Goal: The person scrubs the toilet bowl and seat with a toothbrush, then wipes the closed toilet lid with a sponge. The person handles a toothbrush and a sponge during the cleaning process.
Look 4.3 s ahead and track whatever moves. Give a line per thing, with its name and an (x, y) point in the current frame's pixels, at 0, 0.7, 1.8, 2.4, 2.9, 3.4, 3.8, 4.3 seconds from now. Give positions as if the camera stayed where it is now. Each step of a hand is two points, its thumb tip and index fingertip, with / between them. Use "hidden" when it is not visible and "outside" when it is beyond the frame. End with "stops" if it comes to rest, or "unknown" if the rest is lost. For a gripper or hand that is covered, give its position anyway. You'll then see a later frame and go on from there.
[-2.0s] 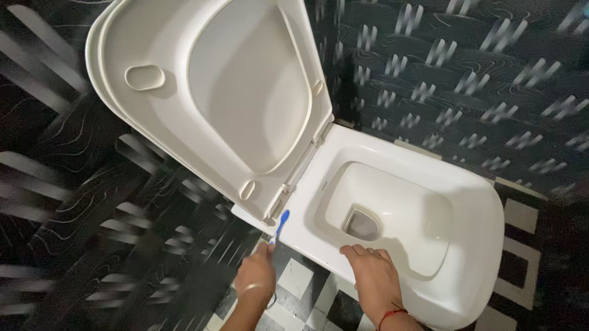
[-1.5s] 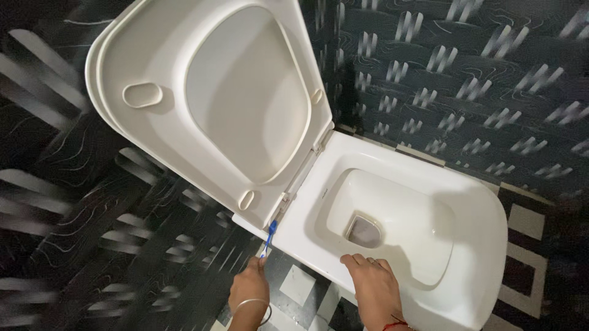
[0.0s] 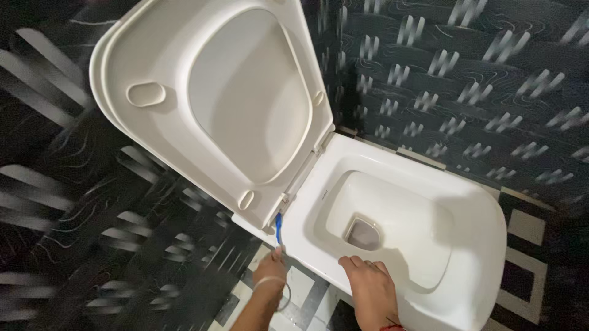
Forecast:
blue and white toothbrush: (280, 243) (288, 256) (239, 264) (221, 251) (226, 257) (251, 256) (269, 252) (289, 234)
white toilet seat: (232, 103) (232, 103) (232, 103) (210, 120) (252, 130) (379, 182) (408, 200) (386, 194)
left hand: (278, 248)/(282, 260) (287, 265)/(288, 283) (247, 271)/(244, 285) (235, 255)/(230, 270) (242, 261)/(234, 278) (267, 264)/(257, 278) (283, 268)/(271, 278) (301, 252)/(290, 263)
right hand: (359, 280)/(343, 261) (365, 281)/(344, 259) (207, 178)/(217, 147) (190, 153)/(216, 124) (271, 152)/(280, 132) (420, 187)/(393, 195) (468, 235)/(446, 236) (446, 249)/(437, 255)

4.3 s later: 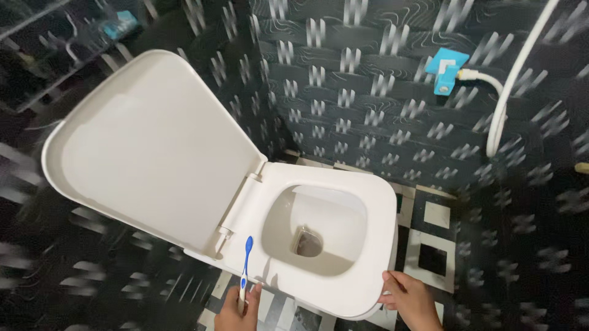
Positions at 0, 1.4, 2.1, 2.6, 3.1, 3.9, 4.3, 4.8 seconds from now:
blue and white toothbrush: (245, 273) (268, 268) (159, 270) (115, 209) (97, 214) (238, 253) (290, 269) (277, 258)
white toilet seat: (315, 232) (325, 240) (297, 257) (297, 257) (297, 257) (297, 257) (297, 257) hidden
white toilet lid: (155, 150) (155, 150) (155, 150) (179, 168) (177, 169) (283, 190) (309, 213) (330, 236)
left hand: (256, 290)/(247, 302) (277, 287)/(264, 302) (194, 278)/(179, 279) (149, 220)/(139, 218) (135, 218)/(123, 237) (261, 274)/(247, 267) (301, 294)/(288, 280) (300, 290)/(275, 283)
right hand: (386, 273)/(383, 278) (386, 294)/(391, 296) (356, 274)/(358, 268) (322, 243)/(322, 235) (307, 232)/(309, 224) (331, 212)/(325, 211) (367, 232)/(365, 231) (402, 270)/(408, 269)

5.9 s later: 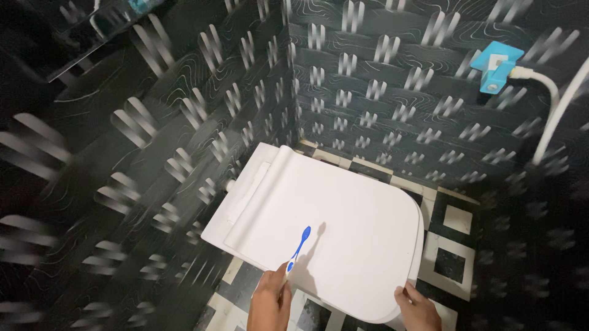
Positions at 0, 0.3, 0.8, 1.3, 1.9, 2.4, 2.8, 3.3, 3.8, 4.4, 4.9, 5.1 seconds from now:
blue and white toothbrush: (294, 257) (296, 257) (296, 252) (277, 237) (222, 215) (232, 195) (240, 182) (215, 220) (225, 195) (241, 174) (221, 200) (224, 192)
left hand: (284, 287)/(288, 262) (285, 284)/(287, 258) (285, 288)/(291, 255) (274, 266)/(274, 238) (214, 238)/(217, 214) (218, 212)/(230, 198) (224, 203)/(239, 187) (198, 239)/(212, 223) (211, 213)/(223, 198) (232, 188)/(242, 172) (204, 219)/(220, 201) (210, 210)/(223, 195)
right hand: (398, 288)/(407, 289) (397, 285)/(404, 286) (402, 290)/(414, 285) (380, 277)/(383, 256) (299, 243)/(295, 215) (279, 232)/(268, 197) (279, 232)/(268, 198) (282, 229)/(268, 199) (281, 232)/(268, 201) (277, 232)/(264, 201) stops

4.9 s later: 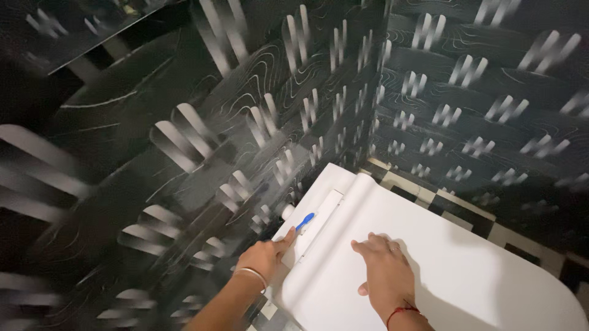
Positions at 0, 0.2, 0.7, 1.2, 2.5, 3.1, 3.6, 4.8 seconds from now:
blue and white toothbrush: (297, 229) (300, 219) (326, 186) (333, 205) (328, 185) (311, 201) (322, 198) (314, 195)
left hand: (277, 251)/(296, 230) (284, 241)/(298, 222) (312, 207)/(325, 185) (319, 216)/(338, 202) (304, 210)/(326, 187) (290, 228)/(306, 202) (304, 222)/(321, 198) (298, 217)/(313, 192)

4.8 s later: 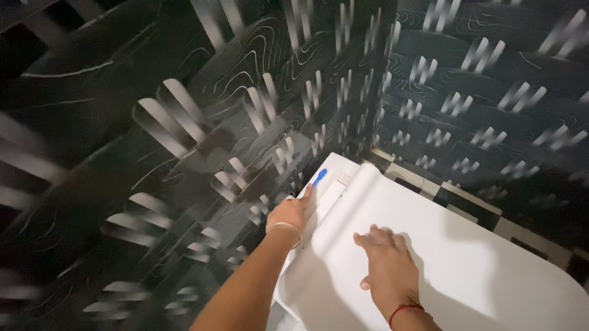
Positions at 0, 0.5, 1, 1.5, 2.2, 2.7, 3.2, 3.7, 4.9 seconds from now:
blue and white toothbrush: (313, 186) (282, 235) (310, 189) (292, 235) (310, 193) (275, 247) (283, 235) (286, 235) (284, 220)
left hand: (297, 209)/(312, 183) (260, 263)/(281, 235) (291, 219)/(307, 191) (270, 262)/(289, 233) (296, 219)/(309, 191) (254, 281)/(272, 249) (259, 275)/(280, 235) (263, 273)/(281, 233) (265, 255)/(280, 220)
right hand: (378, 283)/(357, 234) (383, 281)/(362, 234) (382, 277)/(361, 233) (387, 286)/(365, 236) (390, 282)/(366, 235) (379, 277)/(368, 235) (376, 275)/(369, 235) (378, 275)/(367, 238) (380, 278)/(369, 240)

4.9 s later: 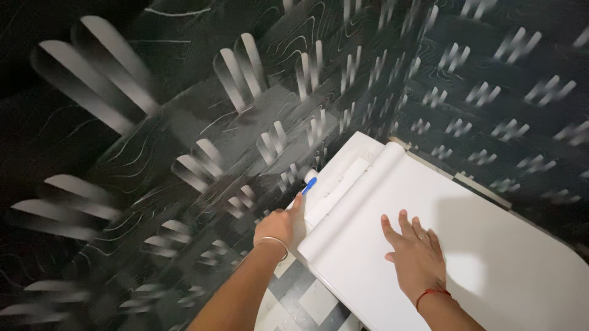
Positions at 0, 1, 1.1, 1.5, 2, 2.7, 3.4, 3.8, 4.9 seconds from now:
blue and white toothbrush: (303, 194) (293, 210) (292, 223) (299, 251) (294, 236) (288, 265) (304, 259) (319, 273) (365, 233)
left hand: (283, 224)/(300, 193) (274, 246)/(287, 210) (275, 261)/(289, 223) (276, 288)/(296, 251) (270, 270)/(291, 236) (263, 304)/(284, 267) (293, 304)/(299, 261) (330, 303)/(316, 278) (364, 251)/(355, 258)
right hand: (392, 254)/(385, 218) (390, 252)/(385, 217) (391, 251)/(384, 216) (395, 250)/(387, 217) (397, 250)/(390, 215) (401, 250)/(392, 218) (404, 253)/(395, 220) (417, 252)/(395, 228) (512, 278)/(500, 258)

